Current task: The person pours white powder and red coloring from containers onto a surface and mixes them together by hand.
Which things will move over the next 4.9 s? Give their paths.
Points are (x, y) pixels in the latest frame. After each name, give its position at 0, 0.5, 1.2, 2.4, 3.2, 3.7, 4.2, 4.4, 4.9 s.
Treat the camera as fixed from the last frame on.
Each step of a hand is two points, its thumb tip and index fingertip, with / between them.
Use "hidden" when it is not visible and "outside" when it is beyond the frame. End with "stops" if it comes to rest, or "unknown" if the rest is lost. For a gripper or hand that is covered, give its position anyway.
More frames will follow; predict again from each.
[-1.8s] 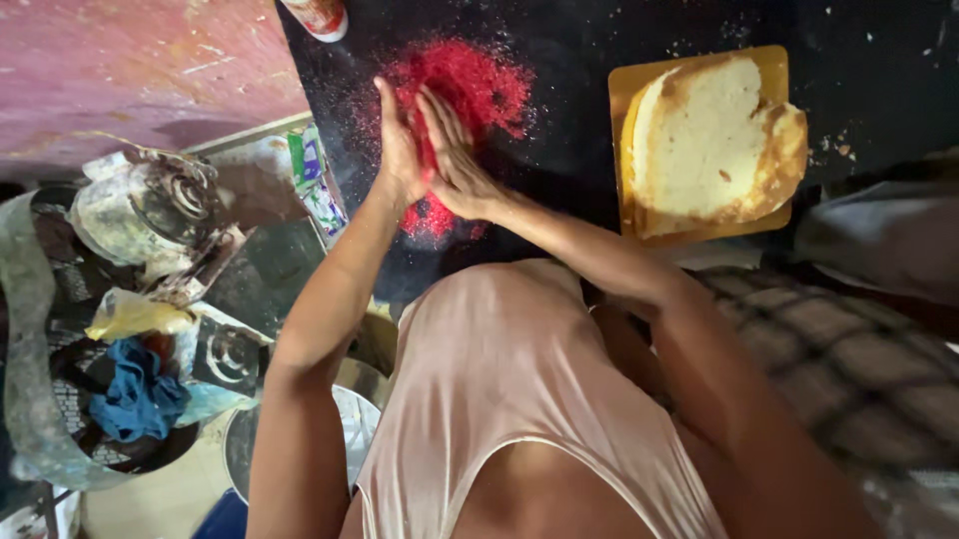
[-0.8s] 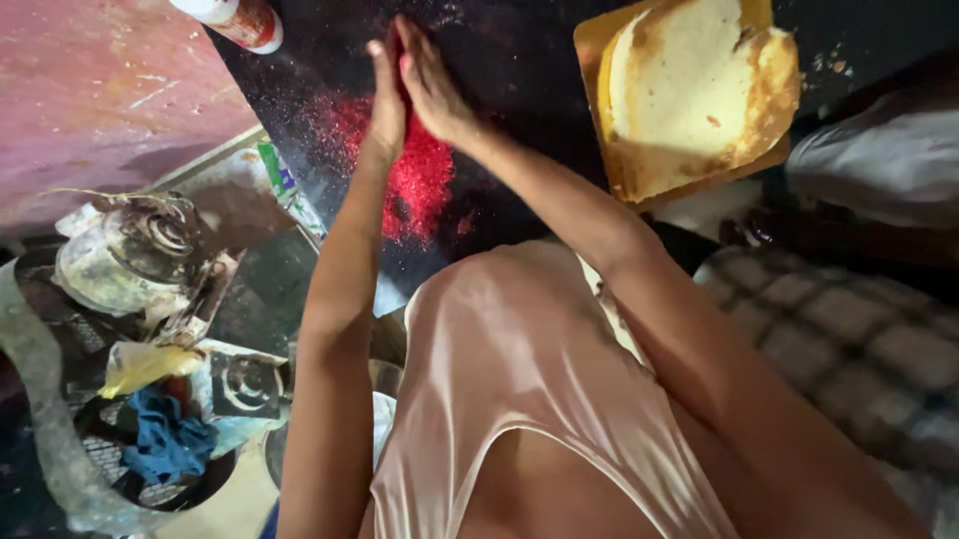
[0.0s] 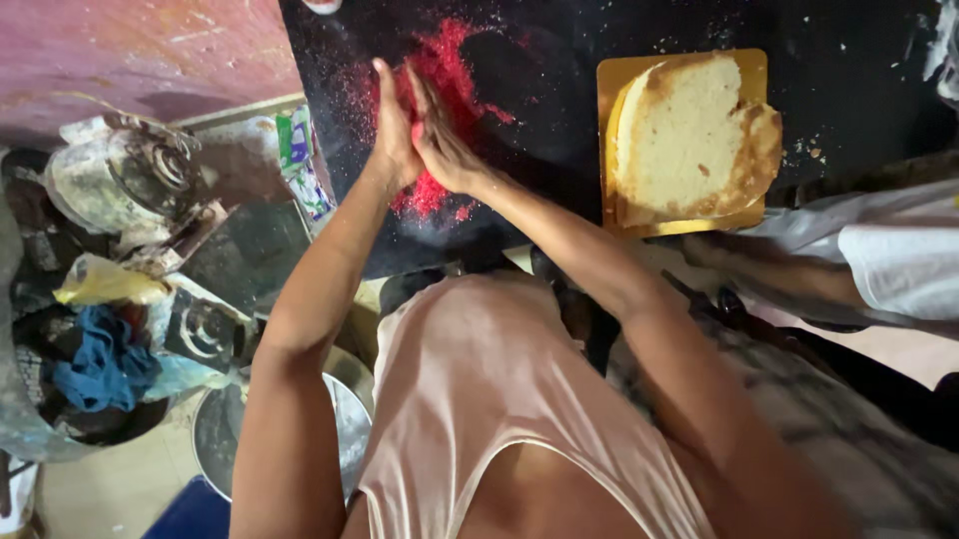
pile of red powder: (436, 120) (436, 115) (456, 91) (454, 131) (450, 174) (459, 139) (451, 128) (451, 126) (461, 140)
left hand: (368, 65)/(418, 69) (375, 63)/(402, 61) (398, 93)/(445, 85) (406, 70)/(459, 85) (458, 80)/(480, 71) (412, 52)/(467, 79) (400, 55)/(458, 71) (401, 58)/(457, 72) (404, 86)/(440, 84)
right hand: (425, 119)/(419, 59) (400, 231)/(388, 187) (431, 132)/(455, 95) (418, 153)/(455, 87) (462, 113)/(503, 84) (435, 130)/(463, 70) (421, 132)/(446, 64) (432, 129)/(449, 62) (486, 47)/(491, 60)

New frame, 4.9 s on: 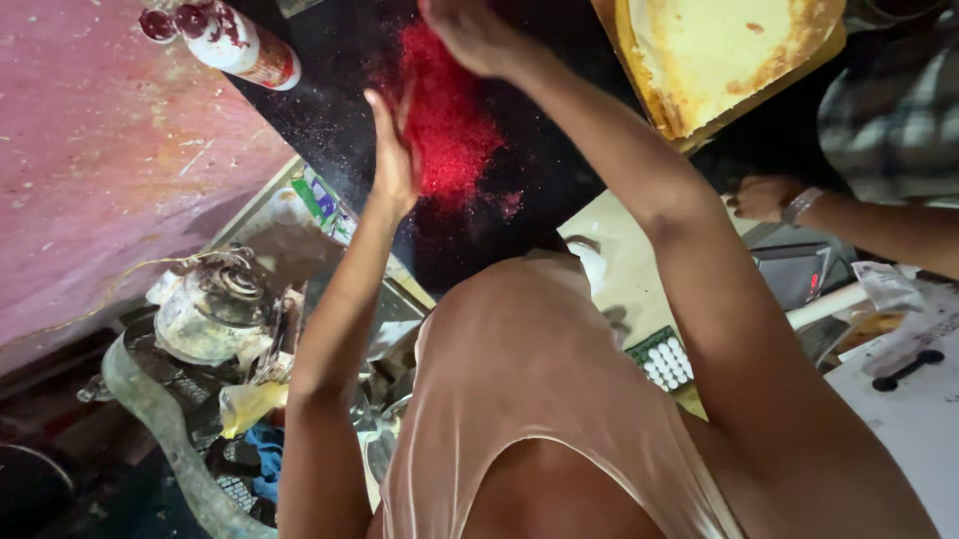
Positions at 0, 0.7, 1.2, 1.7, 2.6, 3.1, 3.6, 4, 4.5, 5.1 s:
white bottle of red food coloring: (243, 48) (243, 48) (243, 48) (243, 48) (243, 48) (243, 48) (195, 70) (261, 106) (289, 95) (288, 93)
pile of red powder: (444, 120) (422, 97) (426, 101) (413, 100) (391, 104) (405, 117) stops
left hand: (365, 101)/(400, 76) (378, 108)/(411, 67) (356, 84)/(412, 51) (329, 98)/(385, 63) (321, 87)/(358, 48) (310, 94)/(258, 91) (255, 60)/(185, 48) (288, 106)/(271, 60) (325, 73)/(316, 61) (304, 88)/(302, 58)
right hand: (421, 12)/(437, 19) (442, 106)/(426, 63) (418, 112)/(400, 45) (418, 85)/(373, 45) (405, 60)/(362, 43) outside (469, 87)/(462, 52) stops

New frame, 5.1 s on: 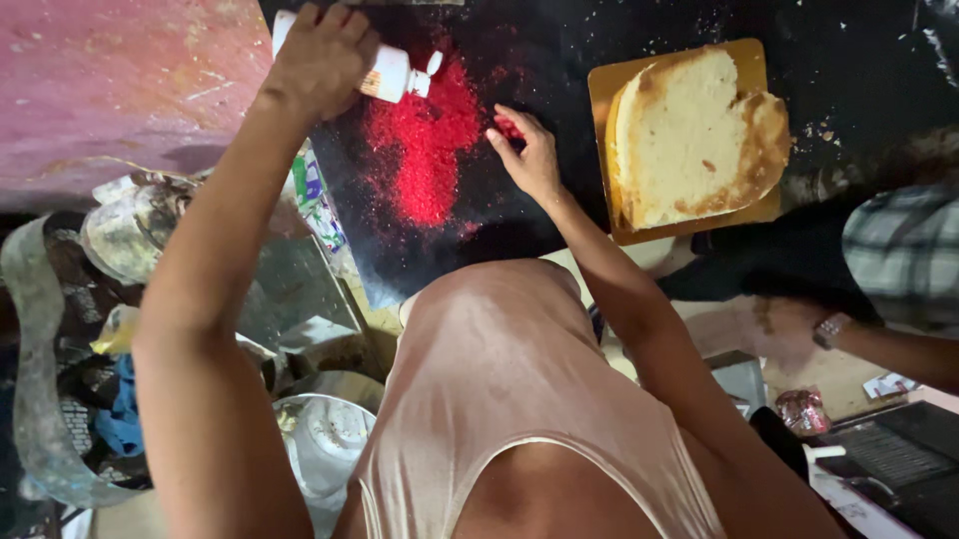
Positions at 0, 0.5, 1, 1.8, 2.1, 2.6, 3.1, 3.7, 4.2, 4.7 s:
white bottle of red food coloring: (352, 61) (342, 60) (352, 4) (400, 20) stops
pile of red powder: (426, 138) (426, 138) (426, 138) (463, 159) (472, 156) (471, 155) (469, 160) (476, 153) (474, 152) (466, 138)
left hand: (354, 69)/(365, 45) (346, 77)/(354, 68) (356, 46)/outside (439, 126)/(450, 102) (424, 121)/(469, 103) (411, 118)/(462, 112) (421, 154)/(453, 140) (423, 138)/(464, 124) (411, 125)/(465, 112) (397, 111)/(462, 93)
right hand: (492, 131)/(498, 105) (493, 132)/(498, 104) (445, 105)/(461, 49) (472, 149)/(490, 109) (456, 157)/(459, 110) (458, 174)/(451, 108) (510, 133)/(495, 99) (470, 172)/(465, 117) (464, 178)/(454, 104) (457, 170)/(451, 103)

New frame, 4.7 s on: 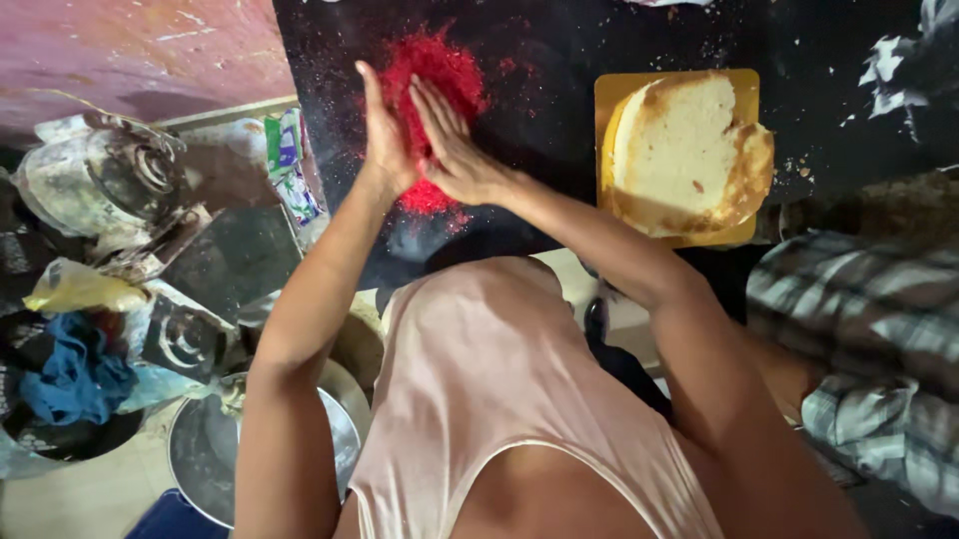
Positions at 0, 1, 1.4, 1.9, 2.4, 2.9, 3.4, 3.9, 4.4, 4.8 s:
pile of red powder: (429, 114) (428, 108) (449, 104) (454, 109) (461, 109) (447, 144) (457, 124) (442, 121) (454, 124) (452, 107)
left hand: (355, 72)/(428, 65) (381, 68)/(391, 48) (398, 88)/(447, 85) (405, 69)/(463, 75) (415, 67)/(474, 82) (457, 55)/(455, 33) (407, 59)/(469, 64) (406, 46)/(463, 51) (394, 42)/(462, 41) (389, 47)/(441, 39)
right hand: (415, 143)/(415, 73) (455, 145)/(489, 109) (436, 128)/(452, 89) (436, 137)/(459, 79) (448, 137)/(464, 72) (474, 100)/(503, 60) (446, 110)/(463, 58) (448, 107)/(467, 49) (474, 118)/(470, 58) (459, 118)/(447, 62)

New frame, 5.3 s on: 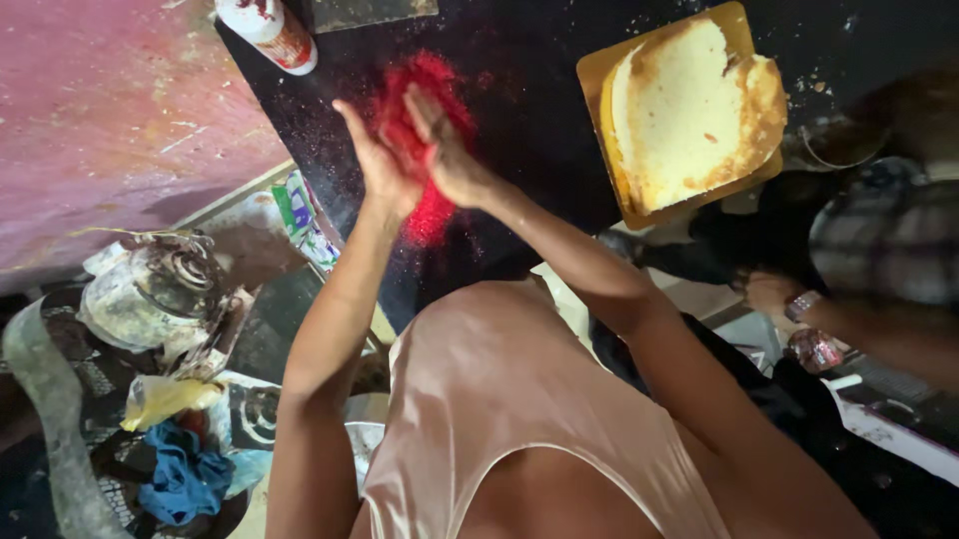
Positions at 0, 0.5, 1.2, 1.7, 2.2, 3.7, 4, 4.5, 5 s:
pile of red powder: (424, 141) (421, 139) (395, 114) (391, 113) (394, 116) (405, 147) (404, 134) (415, 148) (406, 139)
left hand: (338, 109)/(408, 77) (342, 112)/(396, 99) (316, 198)/(307, 166) (366, 203)/(318, 182) (337, 112)/(281, 106) (349, 75)/(339, 47) (332, 94)/(338, 62) (388, 83)/(378, 52) (343, 95)/(395, 77)
right hand: (441, 152)/(420, 96) (419, 168)/(400, 111) (397, 247)/(361, 199) (428, 252)/(385, 206) (455, 185)/(484, 115) (354, 94)/(351, 48) (381, 81)/(366, 47) (416, 107)/(406, 67) (396, 111)/(385, 80)

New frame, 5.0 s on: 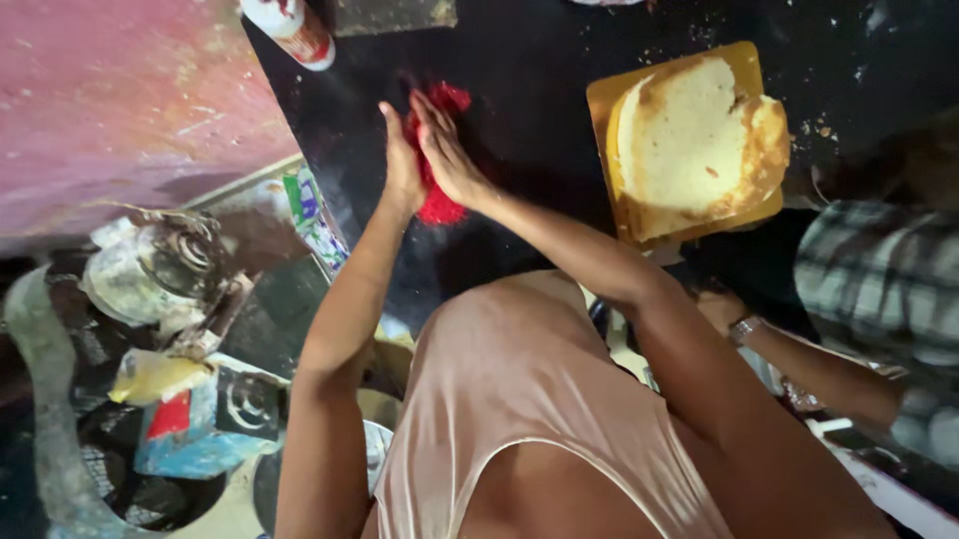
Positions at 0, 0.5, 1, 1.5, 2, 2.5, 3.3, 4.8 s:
pile of red powder: (437, 154) (428, 155) (427, 158) (427, 151) (420, 156) (414, 144) (424, 153) (419, 157)
left hand: (380, 107)/(431, 92) (361, 104)/(424, 102) (354, 116)/(409, 105) (375, 135)/(381, 117) (370, 130)/(420, 110) (353, 118)/(401, 122) (351, 113)/(408, 103) (346, 128)/(399, 114)
right hand: (432, 126)/(421, 95) (416, 149)/(397, 103) (409, 162)/(393, 109) (447, 92)/(437, 65) (420, 152)/(408, 111) (409, 167)/(403, 114) (418, 189)/(420, 127) (403, 193)/(392, 118)

